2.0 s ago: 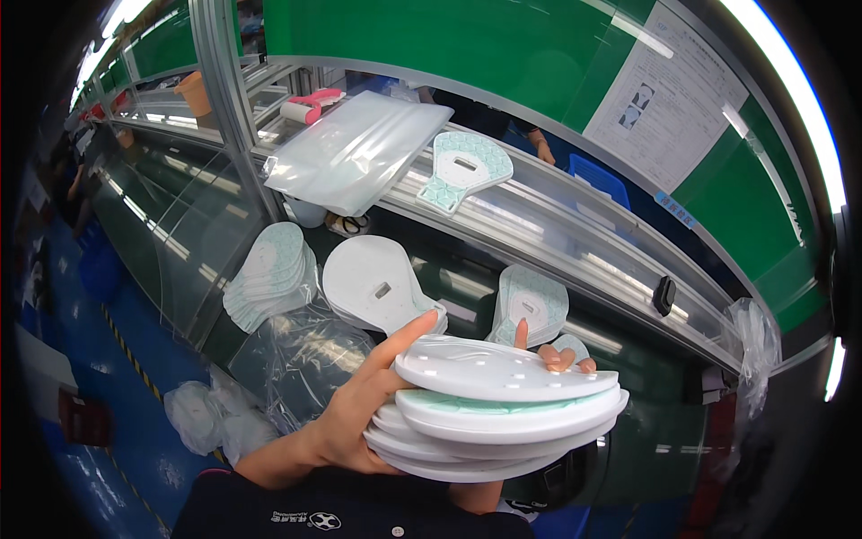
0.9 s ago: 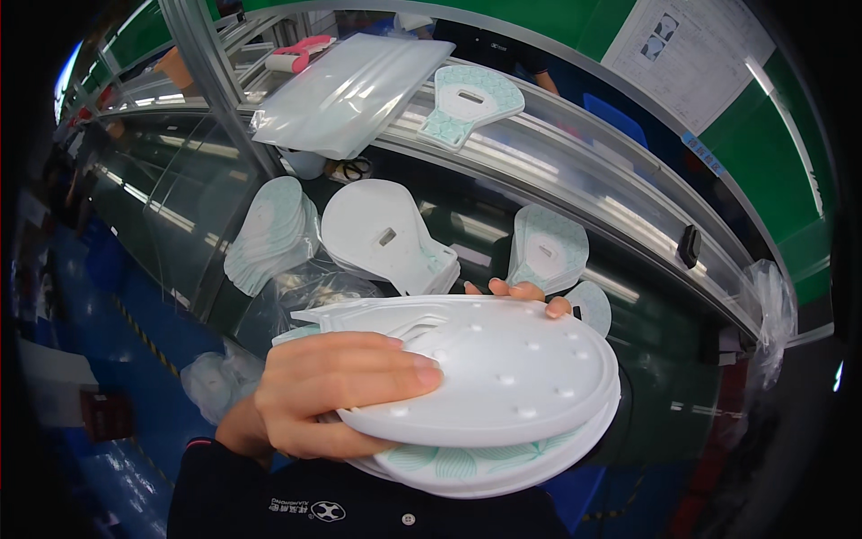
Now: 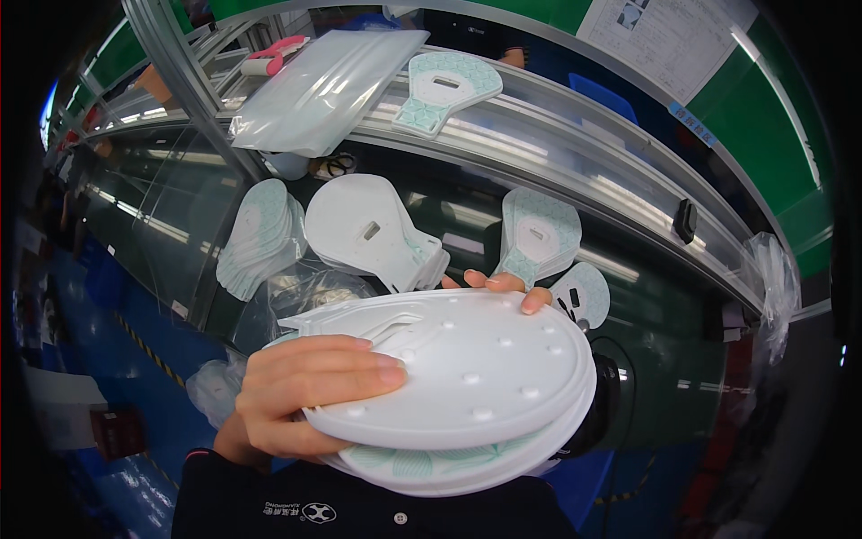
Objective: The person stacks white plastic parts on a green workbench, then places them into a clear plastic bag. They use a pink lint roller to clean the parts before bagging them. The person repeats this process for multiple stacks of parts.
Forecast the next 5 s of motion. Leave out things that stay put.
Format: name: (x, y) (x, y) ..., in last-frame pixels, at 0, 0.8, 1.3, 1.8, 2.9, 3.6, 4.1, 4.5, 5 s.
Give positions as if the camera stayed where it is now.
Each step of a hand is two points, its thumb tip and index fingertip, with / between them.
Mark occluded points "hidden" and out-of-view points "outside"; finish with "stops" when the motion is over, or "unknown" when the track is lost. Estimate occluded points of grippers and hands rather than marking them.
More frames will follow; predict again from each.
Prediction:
stack of white plastic parts with green pattern: (451, 388) (420, 385) (408, 396) (431, 372) (400, 397) (417, 402) (423, 398) (419, 397) (428, 411)
small tan eraser block: hidden hidden hidden hidden hidden (522, 449) (519, 473) (520, 470) (484, 483)
left hand: (385, 443)/(365, 418) (377, 421)/(372, 390) (373, 429)/(381, 405) (390, 395)/(410, 381) (339, 421)/(358, 418) (371, 428)/(374, 425) (375, 437)/(373, 428) (367, 443)/(394, 446) (371, 453)/(395, 459)
right hand: (527, 334)/(524, 311) (513, 441)/(514, 397) (480, 431)/(475, 399) (489, 431)/(488, 393) (438, 371)/(447, 360) (532, 445)/(540, 408) (473, 470)/(532, 446) (467, 464)/(516, 451) (454, 477)/(501, 475)

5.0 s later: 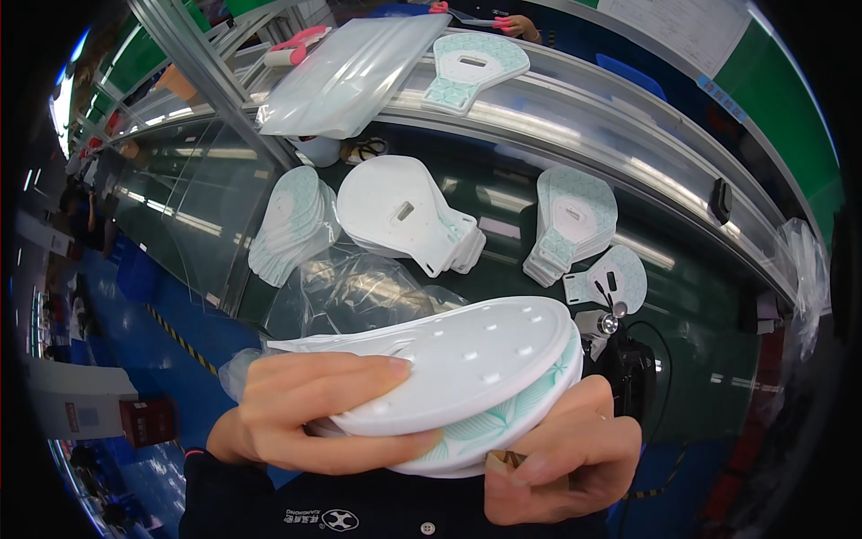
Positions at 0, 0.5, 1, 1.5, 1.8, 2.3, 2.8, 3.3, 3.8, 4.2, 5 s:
stack of white plastic parts with green pattern: (455, 384) (454, 376) (456, 399) (455, 398) (446, 394) (425, 398) (454, 314) (475, 230) (481, 371) (460, 331) (495, 375)
small tan eraser block: (512, 462) (595, 433) (567, 472) (557, 468) (597, 328) hidden hidden hidden hidden hidden hidden
left hand: (393, 430)/(418, 435) (395, 433)/(398, 427) (386, 459)/(407, 446) (391, 445)/(419, 446) (382, 434)/(387, 422) (390, 441)/(371, 410) (367, 414)/(249, 285) (275, 346)/(320, 207) (293, 287)/(290, 171) (309, 322)/(302, 261) (386, 336)/(358, 153)
right hand: (479, 456)/(531, 453) (525, 427)/(587, 418) (532, 457)/(587, 460) (528, 471)/(597, 451) (614, 312)/(607, 302) (497, 376)/(502, 352) (507, 336)/(494, 292) (604, 314)/(581, 247) (663, 282)/(657, 210) (600, 261)/(562, 179) (642, 302)/(652, 222)

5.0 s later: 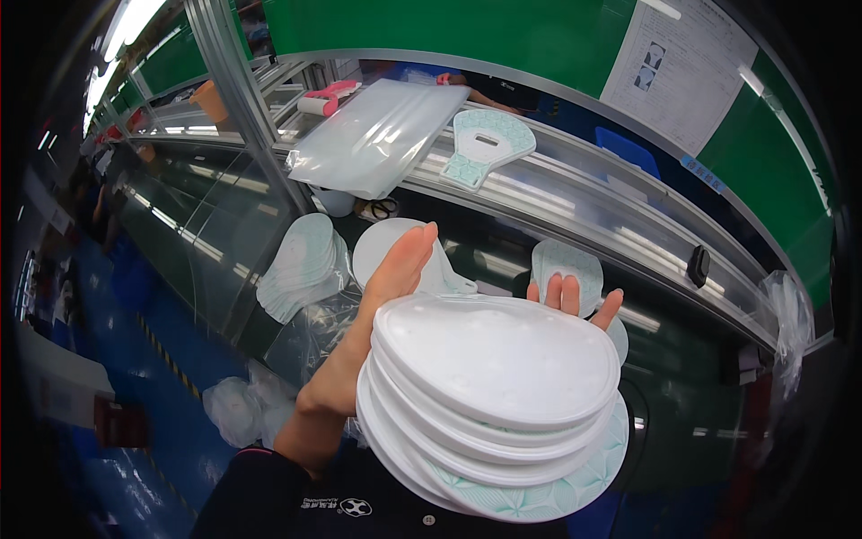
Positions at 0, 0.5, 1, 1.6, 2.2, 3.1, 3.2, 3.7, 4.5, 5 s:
stack of white plastic parts with green pattern: (492, 402) (503, 398) (491, 383) (502, 392) (506, 394) (470, 382) (470, 385) (476, 400) (482, 397) (481, 412)
left hand: (423, 366)/(401, 232) (443, 406)/(443, 341) (447, 402)/(440, 335) (448, 411)/(439, 358) (452, 416)/(441, 361) (374, 292)/(380, 237) (374, 293)/(379, 237) (374, 315)/(387, 253) (372, 325)/(398, 266) (371, 338)/(402, 290)
right hand: (606, 351)/(617, 289) (575, 337)/(570, 279) unknown

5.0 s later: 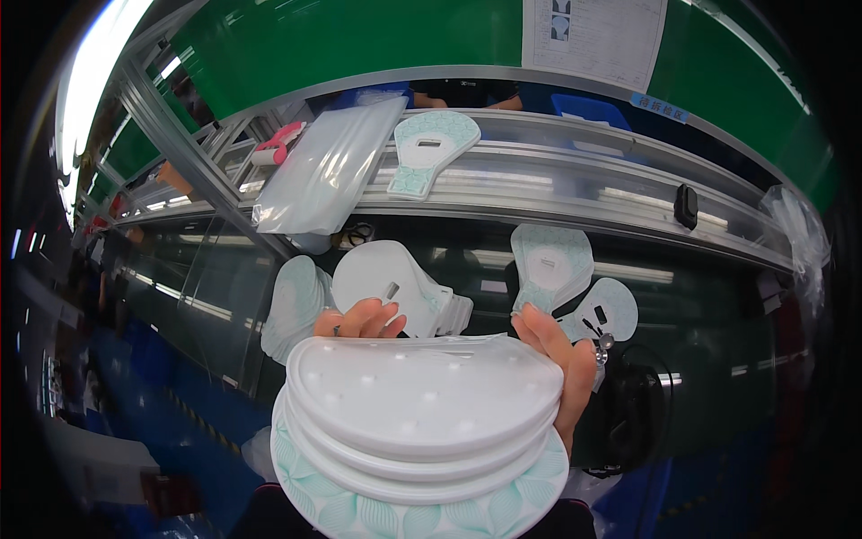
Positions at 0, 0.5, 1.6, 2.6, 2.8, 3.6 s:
stack of white plastic parts with green pattern: (422, 431) (391, 430) (385, 441) (387, 440) (389, 440) (349, 435)
left hand: (321, 371)/(337, 322) (294, 372)/(308, 361) (284, 377)/(307, 377) (285, 373)/(308, 376) (293, 380)/(309, 374) (247, 372)/(265, 372)
right hand: (508, 417)/(581, 333) (515, 490)/(472, 401) (506, 470)/(440, 446) (501, 472)/(437, 446) (506, 473)/(442, 450) (550, 354)/(548, 344)

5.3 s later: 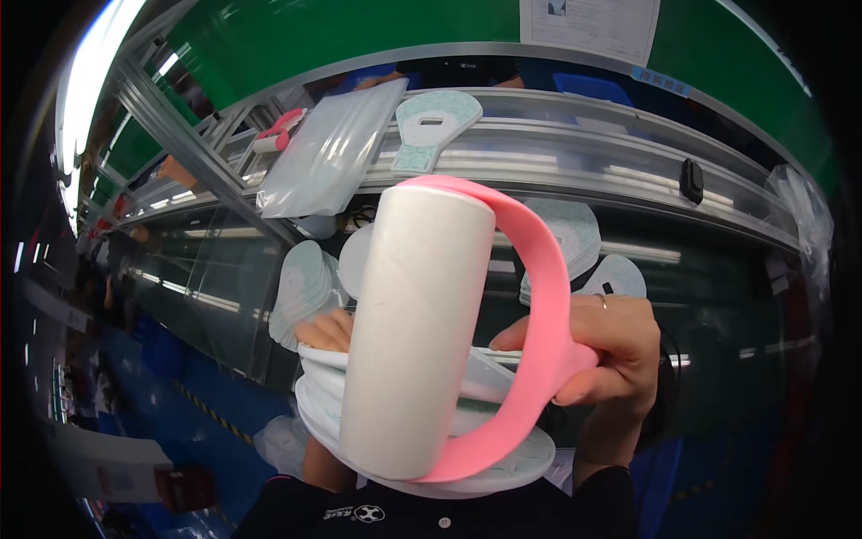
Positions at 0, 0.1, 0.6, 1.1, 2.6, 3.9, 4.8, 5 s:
stack of white plastic parts with green pattern: (424, 411) (401, 406) (399, 402) (387, 408) (414, 425) (403, 376) (371, 353) (384, 366)
pink lint roller: (451, 333) (545, 334) (556, 350) (550, 339) (516, 355) stops
left hand: (329, 361)/(333, 349) (323, 362)/(327, 348) (318, 367)/(325, 356) (266, 376)/(277, 363) (300, 393)/(301, 376) (288, 390)/(315, 303) (289, 253)/(337, 243) (302, 250)/(356, 243)
right hand: (566, 422)/(527, 335) (611, 402)/(571, 342) (608, 440)/(580, 366) (576, 360)/(559, 365) (448, 393)/(462, 320) (446, 400)/(501, 314) (600, 499)/(444, 339) (599, 536)/(472, 354)

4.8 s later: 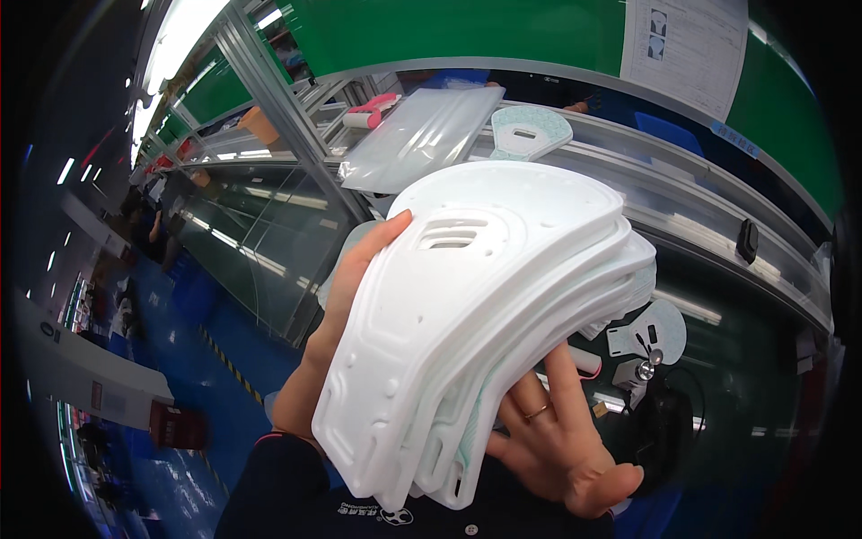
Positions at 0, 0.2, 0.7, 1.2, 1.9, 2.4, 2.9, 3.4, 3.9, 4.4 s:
stack of white plastic parts with green pattern: (471, 317) (483, 330) (508, 342) (554, 318) (571, 340) (538, 313) (607, 320) (603, 318) (587, 319) (590, 322)
left hand: (397, 213)/(445, 216) (415, 213)/(467, 219) (439, 216)/(485, 225) (491, 209)/(516, 222) (495, 229)/(516, 242) (538, 256)/(498, 203) (449, 440)/(534, 173) outside/(504, 176) outside/(493, 217) outside/(518, 364)
right hand: (672, 457)/(535, 320) (662, 498)/(555, 339) (661, 520)/(573, 356) (716, 360)/(612, 296) (717, 386)/(612, 322) (627, 323)/(552, 306) (499, 379)/(438, 336) (268, 341)/(261, 307) (459, 376)/(431, 329) (554, 387)/(532, 341)

